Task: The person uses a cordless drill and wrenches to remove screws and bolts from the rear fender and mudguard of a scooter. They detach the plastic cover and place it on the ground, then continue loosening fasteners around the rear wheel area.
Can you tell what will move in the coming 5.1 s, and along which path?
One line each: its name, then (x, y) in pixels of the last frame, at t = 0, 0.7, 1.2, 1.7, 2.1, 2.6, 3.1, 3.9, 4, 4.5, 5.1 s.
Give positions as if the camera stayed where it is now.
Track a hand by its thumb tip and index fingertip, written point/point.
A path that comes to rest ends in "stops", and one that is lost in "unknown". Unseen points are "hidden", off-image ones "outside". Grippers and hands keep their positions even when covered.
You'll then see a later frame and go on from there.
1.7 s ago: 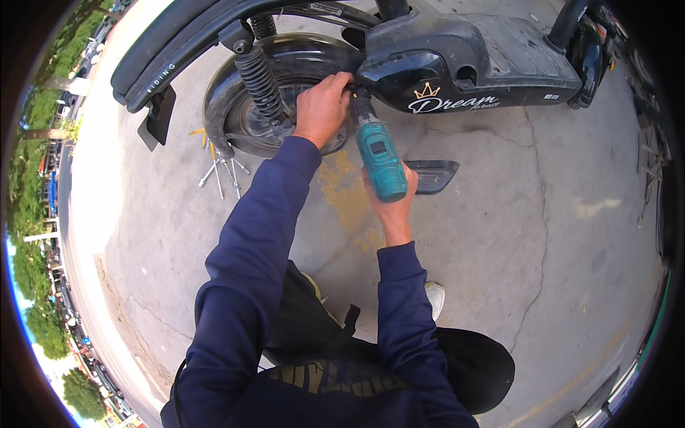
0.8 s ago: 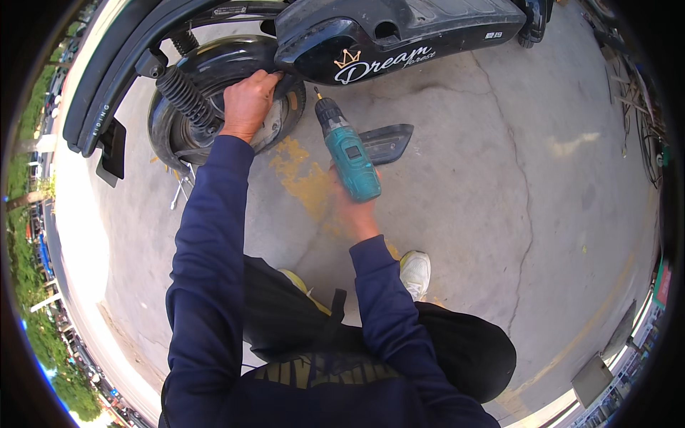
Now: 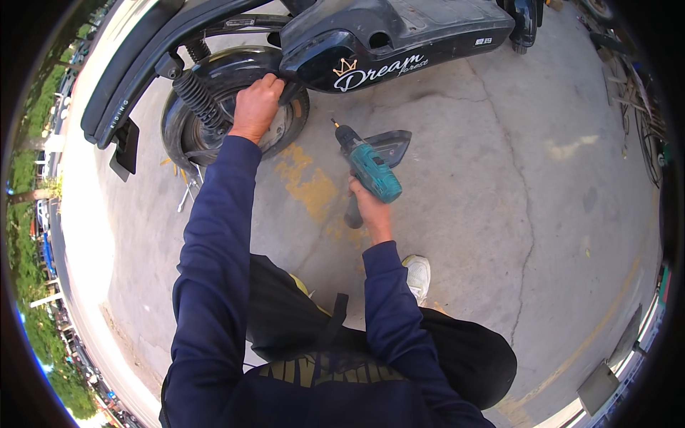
teal cordless drill: (370, 168) (345, 150) (329, 138) (328, 140) (328, 138) (314, 135) (316, 135) (317, 138) (316, 139) (400, 164) (440, 181)
left hand: (277, 89)/(280, 85) (281, 88)/(281, 82) (282, 89)/(284, 81) (282, 88)/(284, 81) (282, 87)/(283, 80) (283, 88)/(283, 81) (282, 89)/(283, 82) (283, 89)/(283, 82) (281, 90)/(282, 83) (288, 94)/(284, 88) (362, 134)/(357, 134)
right hand: (352, 176)/(352, 172) (325, 164)/(327, 156) (307, 153)/(313, 146) (308, 152)/(311, 146) (306, 151)/(309, 142) (306, 156)/(315, 140) (304, 156)/(314, 140) (302, 155)/(313, 147) (302, 156)/(312, 148) (376, 168)/(377, 160) (414, 179)/(413, 172)

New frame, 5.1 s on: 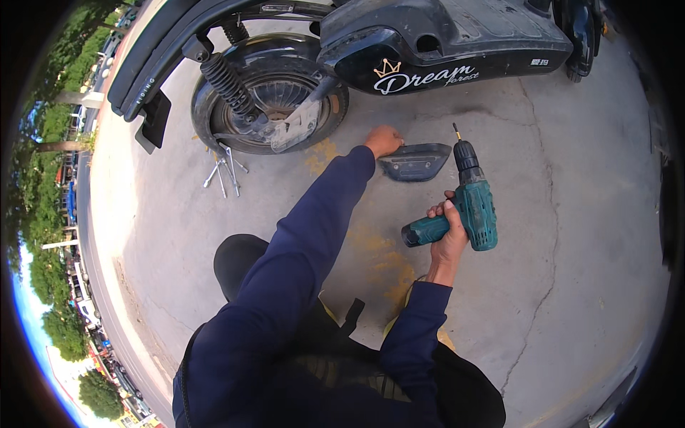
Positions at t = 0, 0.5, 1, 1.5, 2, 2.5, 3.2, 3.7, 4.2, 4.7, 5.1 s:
teal cordless drill: (473, 208) (341, 189) (286, 200) (289, 198) (288, 198) (273, 201) (258, 201) (292, 221) (353, 231) (346, 234) (286, 242)
silver T-handle socket wrench: (232, 171) (232, 171) (232, 171) (232, 171) (232, 171) (232, 171) (232, 171) (232, 171) (232, 171) (172, 183) (180, 245)
left hand: (402, 141)/(398, 140) (318, 175)/(330, 176) (274, 156)/(292, 166) (278, 156)/(293, 164) (276, 157)/(296, 166) (276, 159)/(288, 170) (292, 207)/(274, 191) (249, 220)/(248, 222) (260, 177)/(261, 187) (172, 197)/(170, 211) (171, 268)/(165, 281)
right hand: (447, 201)/(447, 192) (324, 206)/(326, 189) (294, 200)/(297, 194) (293, 202)/(299, 194) (301, 196)/(306, 186) (293, 198)/(298, 187) (262, 201)/(255, 190) (294, 231)/(299, 218) (370, 244)/(367, 221) (356, 243)/(359, 216) (263, 229)/(293, 186)

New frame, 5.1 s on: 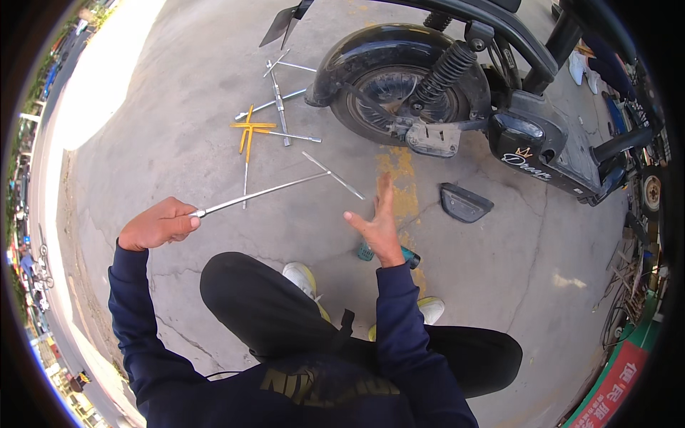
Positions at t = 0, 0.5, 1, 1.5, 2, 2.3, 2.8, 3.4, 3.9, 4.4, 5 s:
silver T-handle socket wrench: (262, 193) (386, 200) (392, 196) (392, 187) (381, 186) (389, 184) (397, 192) (399, 202) (384, 197) (407, 202) (398, 192)
left hand: (203, 213)/(179, 227) (410, 153)/(387, 166) (403, 149)/(398, 163) (438, 247)/(413, 229) (430, 280)/(408, 277) (430, 283)/(404, 282) (389, 157)/(391, 179) (409, 163)/(406, 176) (403, 153)/(397, 162) (414, 152)/(404, 169) (449, 290)/(424, 285)
right hand: (349, 210)/(384, 178) (387, 247)/(373, 243) (388, 241)/(373, 236) (376, 237)/(367, 235) (365, 237)/(352, 232) (369, 242)/(362, 236) (403, 256)/(408, 231) (382, 256)/(388, 242) (369, 236)/(362, 223) (403, 242)/(390, 232) (391, 241)/(382, 229)

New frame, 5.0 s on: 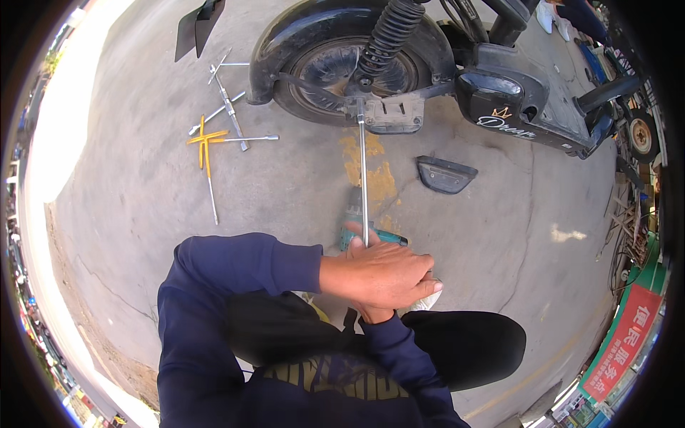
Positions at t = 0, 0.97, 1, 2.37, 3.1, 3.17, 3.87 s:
teal cordless drill: (353, 223) (353, 223) (353, 223) (341, 224) (345, 188) stops
silver T-handle socket wrench: (364, 180) (355, 174) (371, 180) (461, 233) stops
left hand: (436, 282)/(409, 278) (383, 285)/(362, 290) (370, 276)/(348, 286) (331, 181)/(313, 173) (363, 161)/(341, 162) (363, 160)/(342, 161) (361, 153)/(342, 161)
right hand: (364, 237)/(353, 225) (382, 255)/(388, 231) (385, 257)/(390, 230) (351, 241)/(359, 216) (348, 183)/(355, 166) stops

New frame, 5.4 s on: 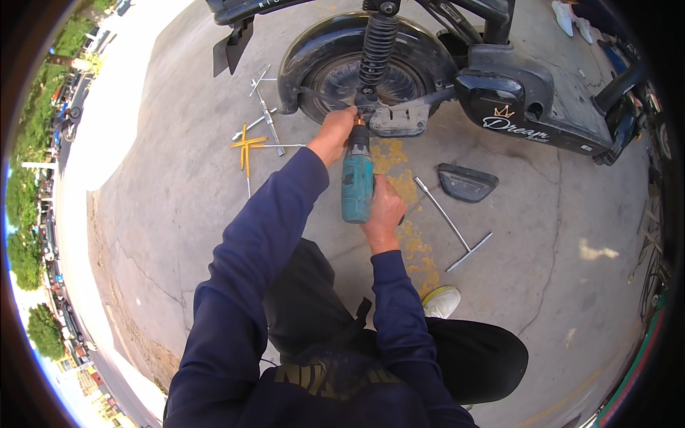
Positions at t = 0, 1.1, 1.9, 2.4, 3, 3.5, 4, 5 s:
left hand: (355, 107)/(365, 116) (361, 118)/(370, 124) (364, 120)/(374, 121) (365, 119)/(375, 120) (378, 138)/(380, 164) (379, 142)/(382, 165) (354, 119)/(363, 132) (377, 106)/(375, 121)
right hand: (365, 189)/(373, 180) (366, 187)/(378, 172) (398, 181)/(400, 164) (397, 177)/(399, 166) (395, 178)/(396, 176) (395, 177)/(397, 178) (396, 178)/(397, 179) (399, 179)/(403, 170)

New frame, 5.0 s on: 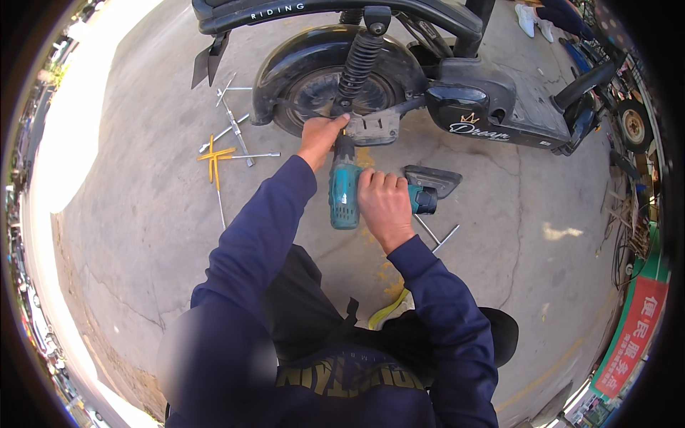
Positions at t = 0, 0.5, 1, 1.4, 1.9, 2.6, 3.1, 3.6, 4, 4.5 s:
teal cordless drill: (345, 188) (384, 236) (392, 257) (386, 250) stops
chrome cross lug wrench: (234, 125) (234, 125) (234, 125) (234, 125) (234, 125) (230, 122) (175, 113) (115, 173) (150, 198) (259, 236)
left hand: (346, 116)/(343, 129) (327, 135)/(325, 145) (414, 206)/(415, 202) (352, 219)/(361, 211) (218, 193)/(214, 193) (241, 132)/(239, 137) (192, 114)/(191, 123) (128, 171)/(136, 180) (162, 206)/(158, 219) (265, 251)/(243, 251)
right hand: (372, 185)/(375, 176) (399, 226)/(398, 219) (387, 251)/(387, 245) (406, 257)/(404, 243) (413, 263)/(412, 252) (361, 282)/(368, 272) (296, 270)/(302, 261) (304, 248)/(308, 241) (295, 243)/(297, 235) (312, 252)/(323, 221)

